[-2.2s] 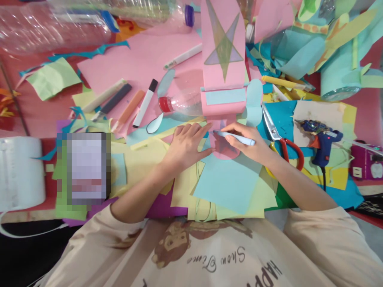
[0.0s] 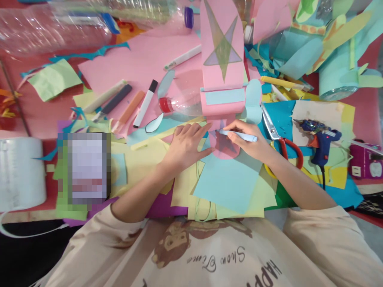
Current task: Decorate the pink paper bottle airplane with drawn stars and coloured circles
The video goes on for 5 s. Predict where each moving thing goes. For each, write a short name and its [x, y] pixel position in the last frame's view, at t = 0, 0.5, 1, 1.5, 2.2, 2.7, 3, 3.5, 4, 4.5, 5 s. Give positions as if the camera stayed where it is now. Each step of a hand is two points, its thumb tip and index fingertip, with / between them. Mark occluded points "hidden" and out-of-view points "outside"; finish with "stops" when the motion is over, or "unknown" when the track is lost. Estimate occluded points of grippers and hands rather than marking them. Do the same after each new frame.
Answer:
light blue marker: [238, 135] [240, 137] [239, 136] [241, 134] [241, 134] [249, 130] [247, 130] [242, 133] [243, 133] [242, 135] [241, 137]
right hand: [226, 134]/[225, 135] [226, 137]/[226, 140] [228, 135]/[227, 138] [229, 132]/[226, 134] [230, 132]/[228, 134] [243, 134]/[235, 129] [240, 130]/[232, 129] [231, 132]/[228, 132] [231, 132]/[230, 133] [230, 135]/[230, 137] [228, 138]/[227, 141]

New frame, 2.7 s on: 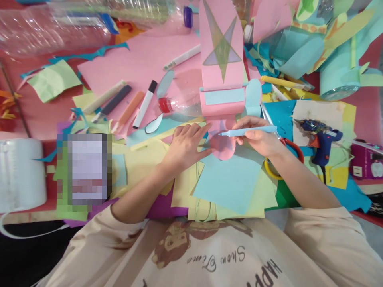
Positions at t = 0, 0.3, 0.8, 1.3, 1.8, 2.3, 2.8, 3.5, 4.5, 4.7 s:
light blue marker: [249, 131] [247, 130] [243, 133] [243, 133] [243, 135] [241, 137] [243, 137] [246, 132] [250, 130] [250, 129]
right hand: [243, 134]/[235, 130] [240, 130]/[232, 129] [231, 133]/[228, 133] [231, 132]/[230, 134] [230, 135]/[230, 137] [228, 138]/[227, 141] [231, 136]/[227, 137] [236, 127]/[225, 129] [230, 130]/[233, 135] [230, 129]/[232, 134]

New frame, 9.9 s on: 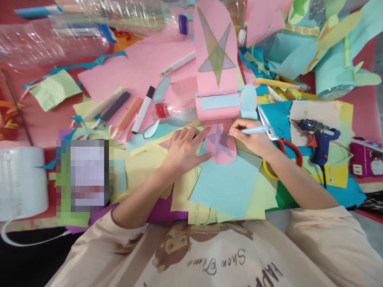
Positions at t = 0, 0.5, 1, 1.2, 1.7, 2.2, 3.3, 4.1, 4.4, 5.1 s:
light blue marker: [249, 131] [250, 130] [250, 130] [250, 130] [251, 130] [252, 129] [253, 127] [251, 131] [261, 132] [253, 134]
left hand: [210, 151]/[209, 129] [210, 152]/[209, 129] [210, 151]/[209, 129] [210, 151]/[209, 129] [210, 151]/[209, 129] [210, 151]/[210, 129] [210, 152]/[209, 129] [210, 146]/[209, 128] [163, 122]/[188, 121] [204, 135]/[203, 131]
right hand: [229, 130]/[232, 136] [231, 131]/[234, 137] [231, 129]/[234, 136] [230, 129]/[234, 136] [230, 129]/[235, 135] [232, 129]/[236, 135] [235, 128]/[239, 135] [231, 129]/[235, 135] [239, 127]/[240, 135] [250, 125]/[247, 130]

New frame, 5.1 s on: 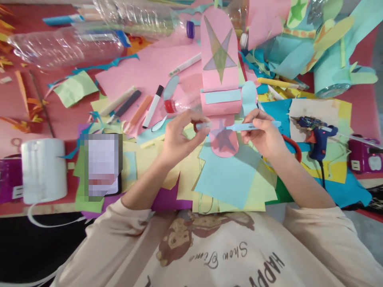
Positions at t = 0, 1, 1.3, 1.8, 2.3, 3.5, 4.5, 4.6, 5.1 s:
pink paper bottle airplane: [220, 96] [220, 96] [220, 96] [220, 96] [220, 96] [220, 96] [228, 106] [227, 108] [220, 101]
light blue marker: [253, 126] [236, 139] [235, 139] [182, 134] [182, 134] [182, 134] [182, 134] [182, 134] hidden
translucent marker cap: [203, 126] [210, 141] [209, 139] hidden hidden hidden hidden hidden hidden
orange marker: [139, 112] [139, 112] [139, 112] [139, 112] [139, 112] [268, 130] [287, 114] [282, 123] [267, 128]
left hand: [208, 128]/[207, 125] [219, 145]/[215, 142] [215, 142]/[216, 139] [138, 105]/[147, 101] [134, 121]/[129, 116] [194, 129]/[204, 122] [224, 159]/[234, 138] [228, 161]/[232, 131] [209, 130]/[201, 113]
right hand: [250, 118]/[248, 124] [232, 141]/[234, 139] [232, 149]/[231, 139] [245, 132]/[228, 129] [241, 133]/[227, 132] [275, 130]/[254, 126] [241, 143]/[262, 126] [235, 151]/[257, 133] [266, 140]/[257, 132]

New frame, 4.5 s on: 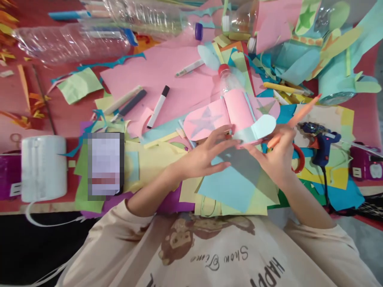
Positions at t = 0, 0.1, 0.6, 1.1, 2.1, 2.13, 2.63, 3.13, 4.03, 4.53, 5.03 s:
pink paper bottle airplane: [236, 110] [235, 112] [226, 105] [235, 125] [233, 127] stops
orange marker: [294, 121] [290, 129] [274, 134] [290, 115] [257, 125] [257, 125] [253, 128] [254, 129] [255, 125] [260, 126] [265, 121]
left hand: [229, 162]/[240, 142] [232, 165]/[238, 135] [214, 133]/[207, 115] [209, 137]/[211, 121] [205, 141]/[208, 121] stops
right hand: [246, 147]/[267, 131] [240, 155]/[263, 138] [273, 145]/[263, 137] [272, 109]/[263, 108] [233, 124]/[237, 128] [232, 124]/[237, 128] [231, 129]/[235, 132] [231, 134]/[234, 137] [231, 124]/[237, 129] [234, 128]/[241, 133] [237, 122]/[242, 129]

